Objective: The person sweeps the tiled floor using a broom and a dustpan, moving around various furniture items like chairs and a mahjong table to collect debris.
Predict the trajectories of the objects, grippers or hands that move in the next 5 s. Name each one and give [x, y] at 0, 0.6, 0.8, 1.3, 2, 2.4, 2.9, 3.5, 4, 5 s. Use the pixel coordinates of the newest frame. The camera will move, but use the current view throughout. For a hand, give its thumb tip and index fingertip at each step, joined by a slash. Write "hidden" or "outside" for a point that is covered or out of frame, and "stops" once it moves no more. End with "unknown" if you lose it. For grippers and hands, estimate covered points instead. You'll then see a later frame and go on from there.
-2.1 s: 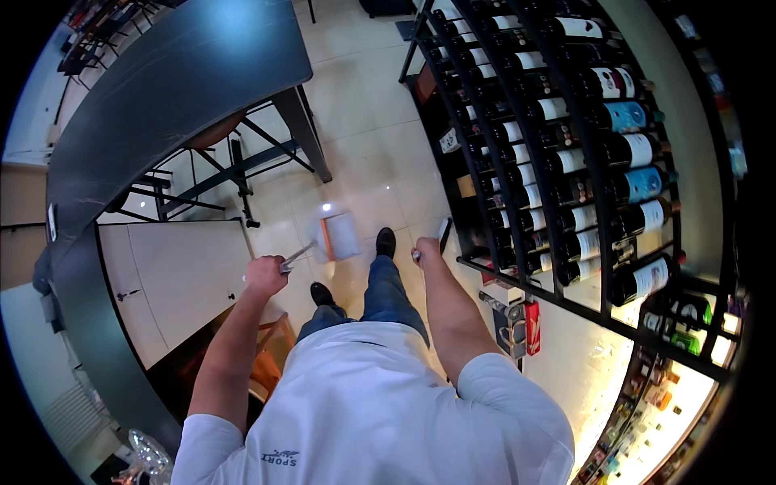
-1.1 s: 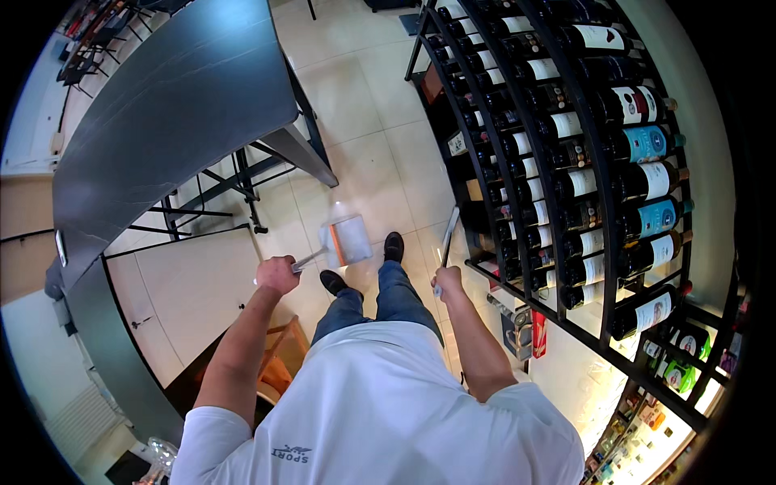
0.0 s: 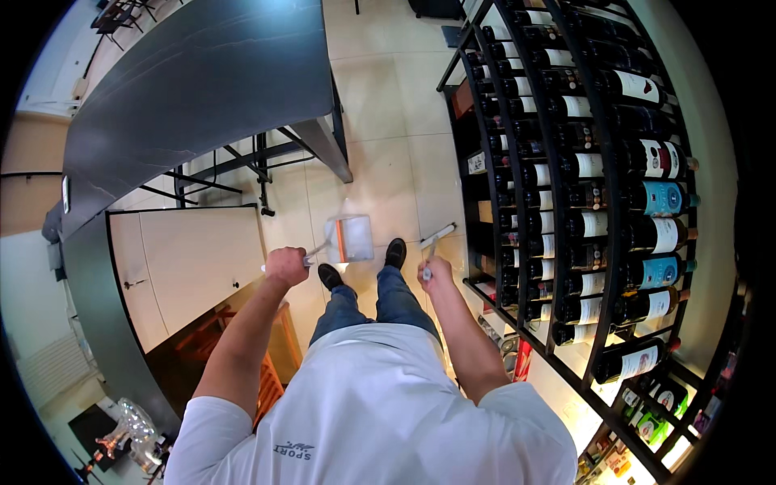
long-handled broom with grey head and black bristles: [435, 239] [406, 158] [387, 198] [373, 224] [374, 147] [363, 137] [363, 125] [378, 85] [420, 170] [432, 164]
grey long-handled dustpan with orange strip: [343, 240] [338, 243] [331, 248] [335, 240] [340, 225] stops
left hand: [303, 262]/[301, 258] [300, 269]/[300, 264] [298, 274]/[299, 269] [296, 269]/[298, 268] [302, 267]/[303, 268] [304, 267]/[305, 268] [310, 270]/[311, 268] [316, 263]/[318, 263] [313, 261]/[315, 262] [310, 251]/[312, 249]
right hand: [426, 253]/[426, 254] [426, 231]/[428, 234] [429, 256]/[430, 261] [413, 203]/[419, 206] [433, 139]/[439, 142] [402, 113]/[408, 111] [413, 122]/[417, 123] [423, 111]/[424, 114] [465, 158]/[471, 157] [456, 214]/[454, 217]

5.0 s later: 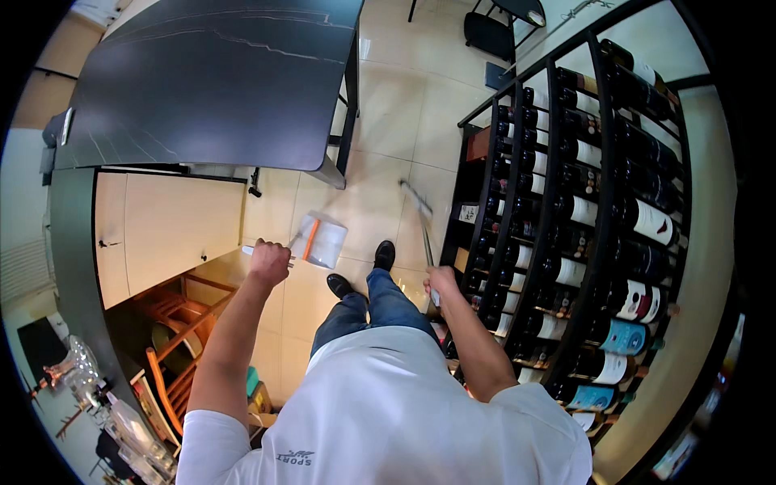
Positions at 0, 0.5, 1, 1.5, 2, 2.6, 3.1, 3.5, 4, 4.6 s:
long-handled broom with grey head and black bristles: [422, 211] [423, 268] [434, 207] [449, 168] [455, 114] [454, 107] [415, 59] [417, 80] [382, 47] [468, 96]
grey long-handled dustpan with orange strip: [315, 240] [342, 231] [403, 178] [411, 134] [410, 124] [405, 103] [385, 93] [383, 95] [391, 93] [409, 65]
left hand: [279, 261]/[281, 259] [302, 261]/[305, 258] [387, 208]/[391, 204] [390, 180]/[391, 174] [391, 157]/[388, 152] [402, 153]/[399, 147] [392, 152]/[388, 144] [385, 152]/[383, 145] [392, 143]/[386, 135] [400, 112]/[396, 106]
right hand: [428, 267]/[425, 270] [432, 301]/[429, 304] [448, 197]/[449, 197] [453, 216]/[453, 217] [458, 121]/[460, 119] [449, 122]/[449, 120] [440, 89]/[442, 90] [430, 91]/[430, 90] [409, 67]/[411, 66] [454, 124]/[453, 123]

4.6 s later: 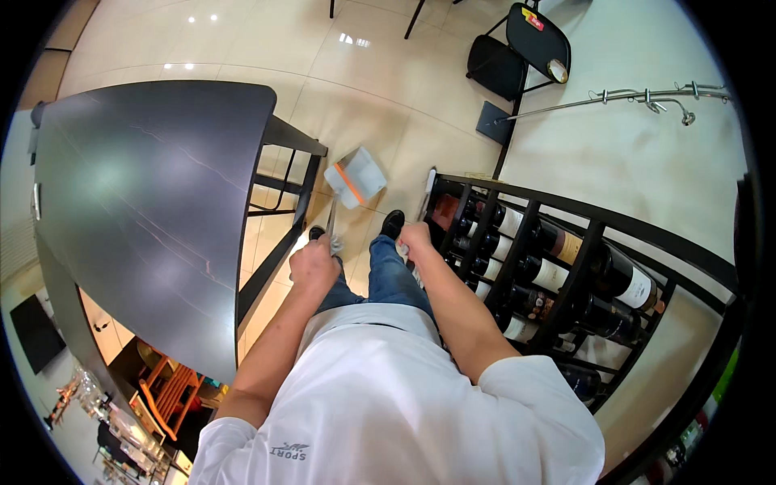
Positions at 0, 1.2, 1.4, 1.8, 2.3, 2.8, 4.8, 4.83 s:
long-handled broom with grey head and black bristles: [428, 194] [420, 154] [441, 163] [402, 101] [415, 97] [417, 53] [508, 101] [506, 102]
grey long-handled dustpan with orange strip: [352, 181] [370, 175] [374, 161] [353, 139] [355, 130] [364, 115] [450, 39] [449, 39]
left hand: [327, 253]/[325, 243] [337, 217]/[333, 213] [339, 206]/[334, 201] [343, 187]/[340, 183] [339, 198]/[334, 190] [338, 189]/[334, 177] [428, 69]/[428, 68] [426, 68]/[427, 67]
right hand: [403, 227]/[401, 229] [397, 231]/[397, 226] [402, 206]/[399, 204] [435, 155]/[436, 158] [400, 120]/[398, 117] [433, 103]/[430, 105] [486, 129]/[482, 132] [483, 130]/[479, 132]

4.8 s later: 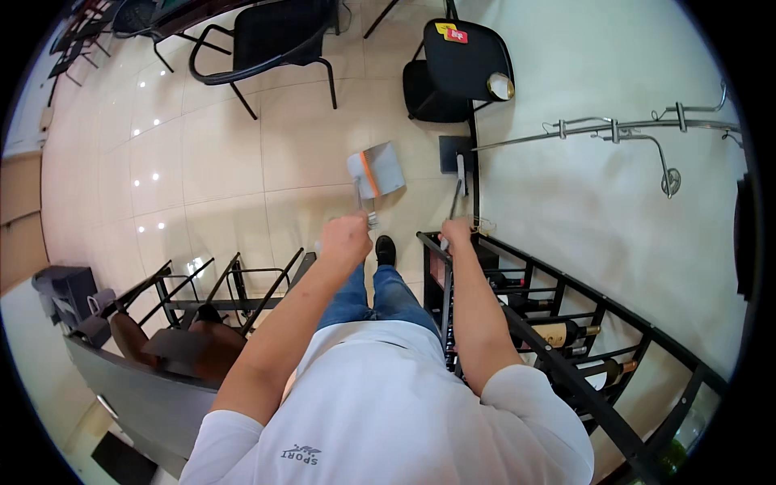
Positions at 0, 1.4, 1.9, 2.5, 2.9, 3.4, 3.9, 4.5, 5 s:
long-handled broom with grey head and black bristles: [461, 176] [478, 132] [456, 119] [472, 109] [471, 110] [445, 96] [390, 99] [370, 93] [439, 117]
grey long-handled dustpan with orange strip: [371, 173] [381, 168] [395, 147] [396, 138] [396, 139] [378, 136] [352, 131] [341, 139] [336, 149]
left hand: [360, 230]/[361, 224] [337, 217]/[337, 207] [352, 196]/[348, 186] [356, 191]/[351, 180] [352, 192]/[348, 184] [331, 196]/[330, 186] [318, 195]/[315, 189] [307, 208]/[303, 195] [291, 214]/[287, 205]
right hand: [446, 222]/[443, 224] [466, 185]/[467, 185] [471, 184]/[470, 182] [476, 166]/[478, 167] [460, 166]/[462, 165] [466, 153]/[466, 152] [437, 144]/[438, 148] [406, 137]/[404, 137] [430, 168]/[436, 167]

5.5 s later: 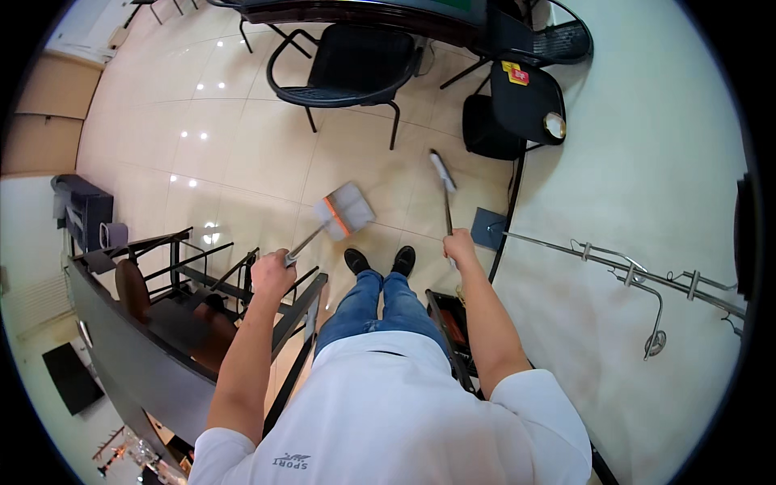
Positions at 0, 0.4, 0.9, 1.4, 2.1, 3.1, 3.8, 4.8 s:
long-handled broom with grey head and black bristles: [444, 179] [363, 172] [399, 202] [290, 174] [322, 167] [272, 205] [274, 234] [275, 270]
grey long-handled dustpan with orange strip: [341, 213] [323, 215] [267, 212] [233, 214] [258, 216] [306, 283] [301, 283] [264, 273]
left hand: [290, 260]/[286, 253] [271, 265]/[268, 259] [237, 261]/[234, 259] [221, 260]/[219, 260] [265, 271]/[261, 277] [331, 334]/[327, 335] [343, 342]/[335, 340] [306, 311]/[299, 313]
right hand: [443, 238]/[441, 240] [359, 205]/[358, 207] [398, 239]/[398, 241] [363, 213]/[364, 217] [419, 163]/[424, 164] [280, 158]/[283, 156] [249, 169]/[252, 167] [268, 218]/[269, 213]

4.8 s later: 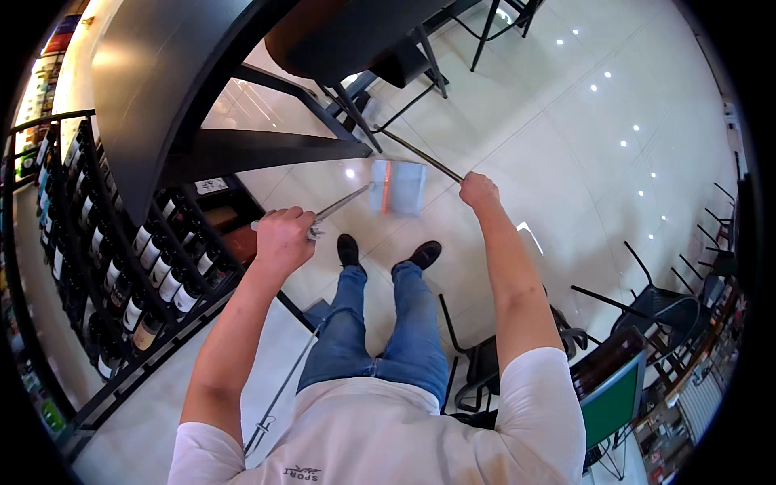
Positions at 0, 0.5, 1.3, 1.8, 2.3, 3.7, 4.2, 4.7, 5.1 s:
long-handled broom with grey head and black bristles: [400, 142] [432, 126] [430, 129] [488, 162] [441, 172] [549, 220] [519, 266] [464, 308] [449, 333]
grey long-handled dustpan with orange strip: [390, 188] [392, 190] [398, 188] [397, 189] [378, 197] [459, 162] [467, 159] [471, 179] [471, 179]
left hand: [305, 233]/[308, 222] [329, 219]/[327, 213] [338, 208]/[334, 204] [338, 213]/[334, 210] [298, 259]/[298, 250] [426, 168]/[423, 161] [465, 128]/[462, 95] [504, 351]/[512, 316] [506, 352]/[499, 339]
right hand: [465, 183]/[469, 183] [534, 212]/[540, 217] [511, 224]/[516, 232] [558, 252]/[564, 255] [534, 245]/[541, 249] [573, 302]/[568, 301] [469, 369]/[466, 367] [394, 345]/[391, 339] [340, 372]/[348, 365]

